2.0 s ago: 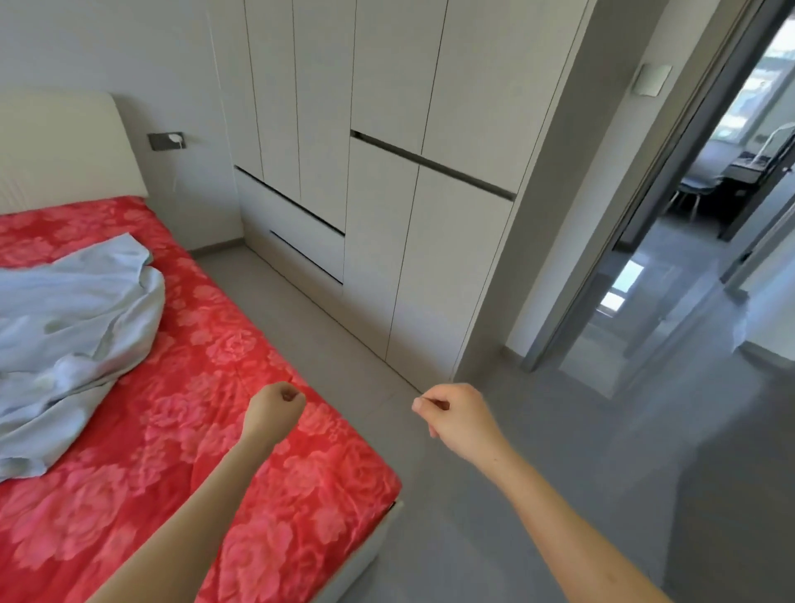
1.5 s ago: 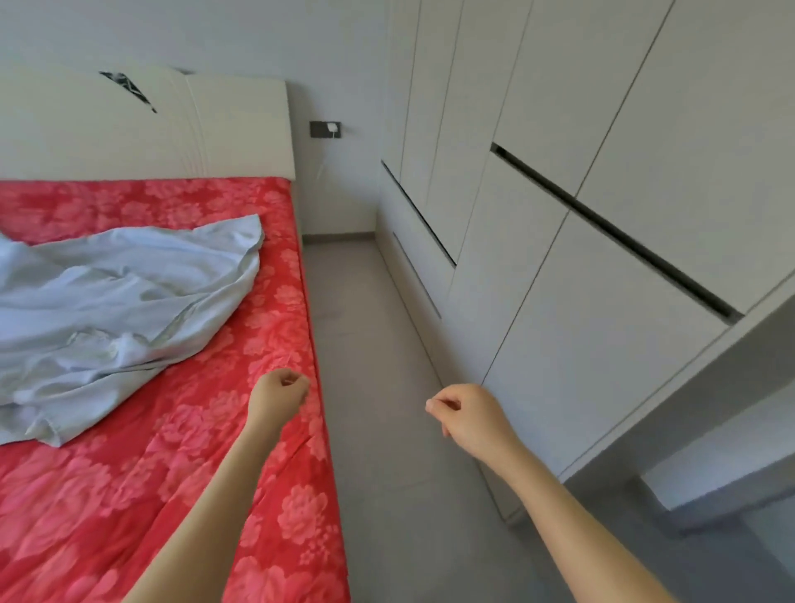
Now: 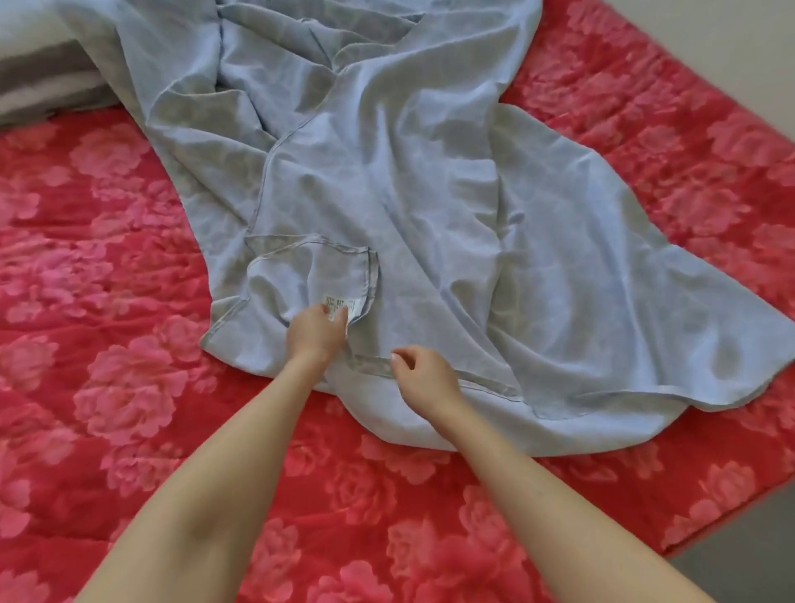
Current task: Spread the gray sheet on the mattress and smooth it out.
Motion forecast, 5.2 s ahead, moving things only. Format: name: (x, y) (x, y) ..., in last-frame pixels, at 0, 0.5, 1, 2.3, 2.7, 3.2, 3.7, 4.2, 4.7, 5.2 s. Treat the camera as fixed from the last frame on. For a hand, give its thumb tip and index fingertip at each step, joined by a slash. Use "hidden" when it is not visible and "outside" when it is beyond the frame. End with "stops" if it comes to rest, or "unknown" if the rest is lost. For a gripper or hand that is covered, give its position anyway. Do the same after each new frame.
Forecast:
gray patterned bed sheet: (429, 218) (420, 236) (424, 58) hidden outside outside outside (457, 219) stops
left hand: (344, 305)/(332, 333) (357, 344)/(345, 355) outside outside outside outside outside outside (786, 318)/(764, 311) outside
right hand: (394, 355)/(392, 378) (340, 321)/(345, 342) (457, 242)/(476, 297) unknown

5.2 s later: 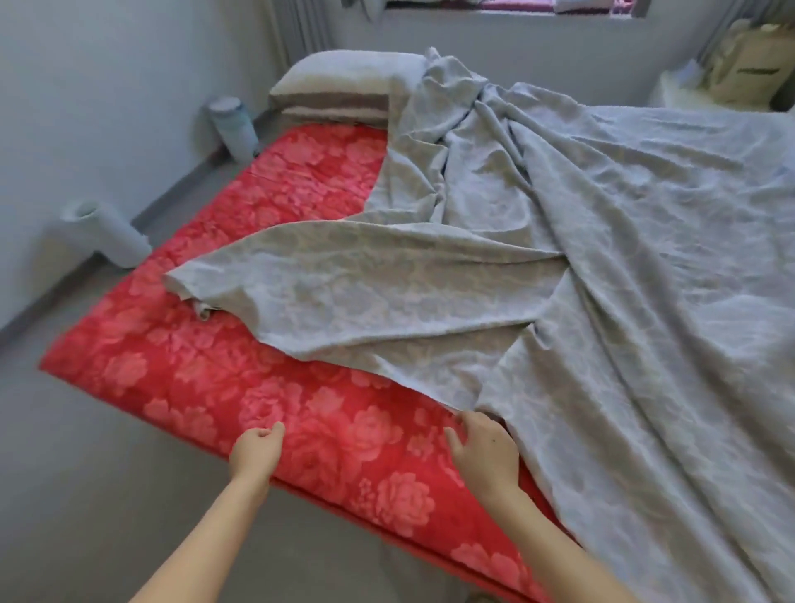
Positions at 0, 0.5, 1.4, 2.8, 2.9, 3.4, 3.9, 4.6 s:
gray patterned bed sheet: (565, 280) (565, 280) (321, 259) (130, 256) (123, 258) (107, 262) (209, 251) (209, 251)
left hand: (282, 423)/(285, 442) (197, 383)/(197, 390) (191, 292)/(194, 294) outside outside outside (58, 312)/(81, 318) (355, 461)/(378, 452)
right hand: (448, 420)/(453, 414) (302, 382)/(314, 343) (304, 297)/(309, 303) (57, 426)/(32, 419) (68, 418)/(48, 413) (47, 447)/(65, 457) (101, 425)/(110, 437) outside

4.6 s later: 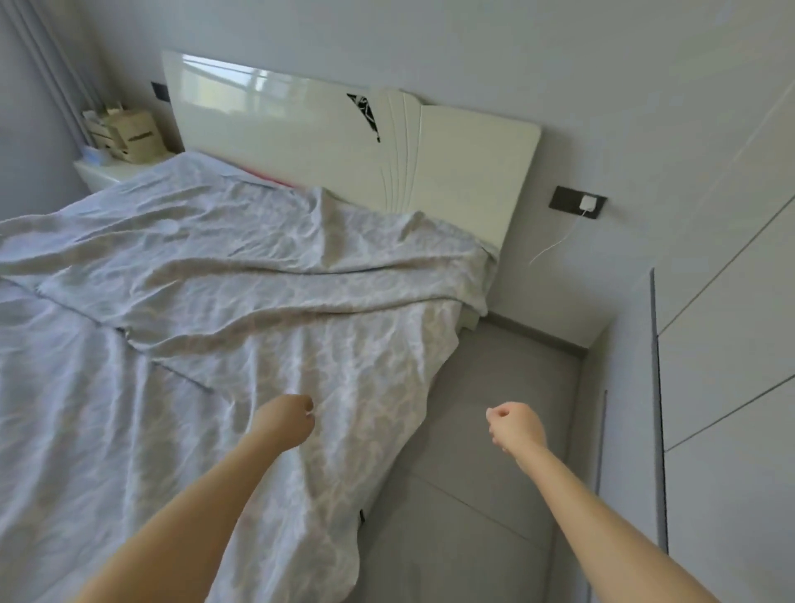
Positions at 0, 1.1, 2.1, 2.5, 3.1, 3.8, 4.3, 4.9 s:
gray patterned bed sheet: (211, 323) (350, 307) (338, 288) (338, 288) (382, 302) (382, 306) (410, 299) (199, 381)
left hand: (313, 407)/(311, 400) (417, 350)/(417, 354) (445, 299)/(437, 306) (422, 244)/(421, 248) (417, 243)/(414, 247) (444, 227)/(438, 224) (458, 229)/(463, 225) (427, 231)/(433, 232)
right hand: (493, 412)/(497, 427) (443, 336)/(445, 341) (501, 312)/(505, 317) (479, 269)/(483, 274) (477, 283)/(479, 285) (487, 269)/(498, 270) (521, 268)/(519, 270) (481, 245)/(479, 246)

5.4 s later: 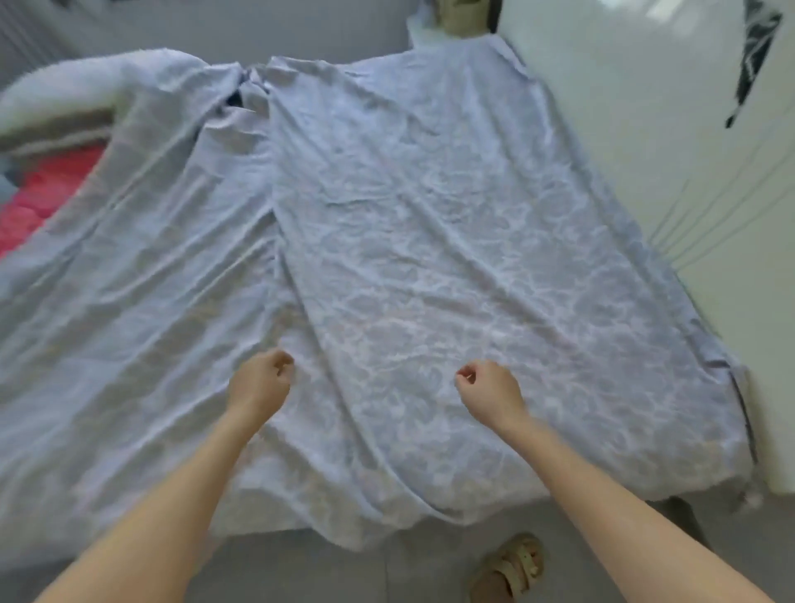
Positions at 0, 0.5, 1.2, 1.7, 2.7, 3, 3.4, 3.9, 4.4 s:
gray patterned bed sheet: (360, 286) (360, 286) (360, 286) outside outside outside (319, 270) stops
left hand: (283, 365)/(291, 358) outside outside outside outside outside outside outside outside
right hand: (461, 377)/(463, 395) outside outside outside outside outside outside outside outside

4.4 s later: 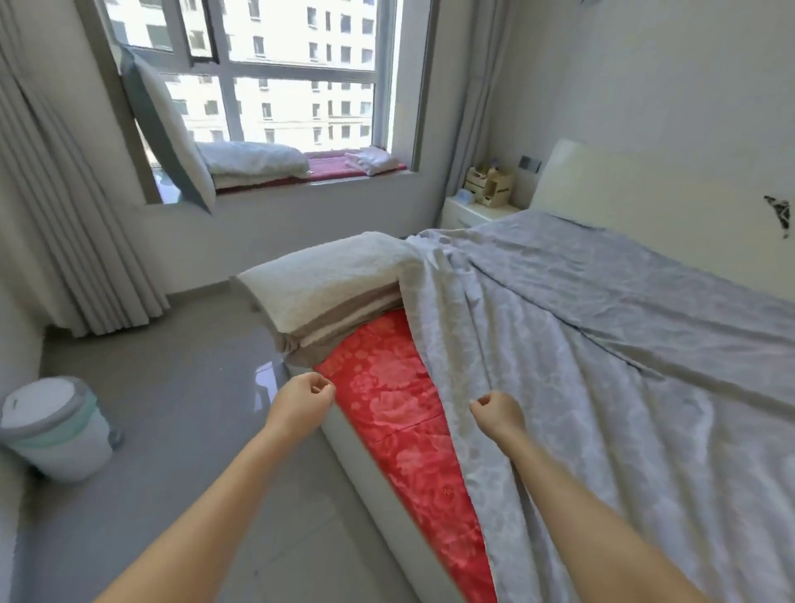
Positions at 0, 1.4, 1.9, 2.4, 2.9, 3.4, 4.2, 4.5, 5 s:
gray patterned bed sheet: (621, 373) (621, 373) (420, 213) (368, 196) (270, 156) (259, 174) (627, 437) stops
left hand: (329, 387)/(335, 394) (366, 248)/(369, 244) (372, 247)/(386, 243) (312, 200)/(313, 193) (244, 153)/(240, 154) (224, 189)/(223, 190) (277, 211)/(291, 206) (283, 197)/(291, 197) (312, 160)/(315, 164)
right hand: (475, 403)/(486, 416) (401, 275)/(411, 274) (379, 242)/(376, 237) (332, 235)/(324, 229) (251, 187)/(242, 185) (227, 224)/(217, 217) (289, 261)/(283, 258) (310, 232)/(310, 239) (327, 195)/(322, 191)

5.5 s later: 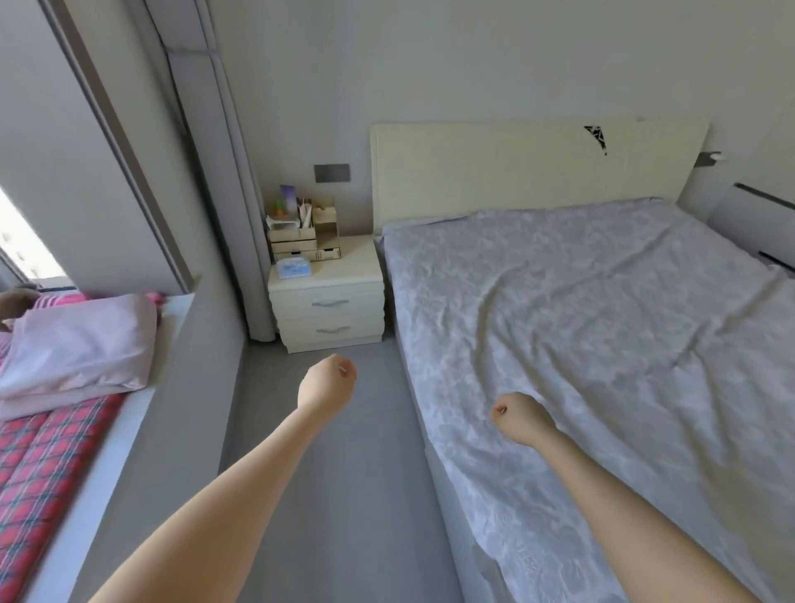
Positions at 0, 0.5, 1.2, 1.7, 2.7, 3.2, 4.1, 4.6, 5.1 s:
gray patterned bed sheet: (609, 361) (609, 361) (609, 361) (609, 361) (437, 220) (457, 241) (686, 542) stops
left hand: (346, 363)/(349, 367) (310, 231)/(313, 243) (367, 205)/(367, 210) (379, 231)/(379, 230) (380, 231)/(376, 233) (386, 242)/(387, 246) (410, 229)/(408, 228) (495, 238)/(505, 236) (568, 366)/(584, 372)
right hand: (502, 412)/(512, 416) (419, 269)/(419, 267) (437, 209)/(435, 209) (417, 221)/(418, 224) (407, 219)/(412, 217) (412, 281)/(426, 283) (422, 267)/(425, 272) (485, 278)/(486, 285) (516, 423)/(511, 425)

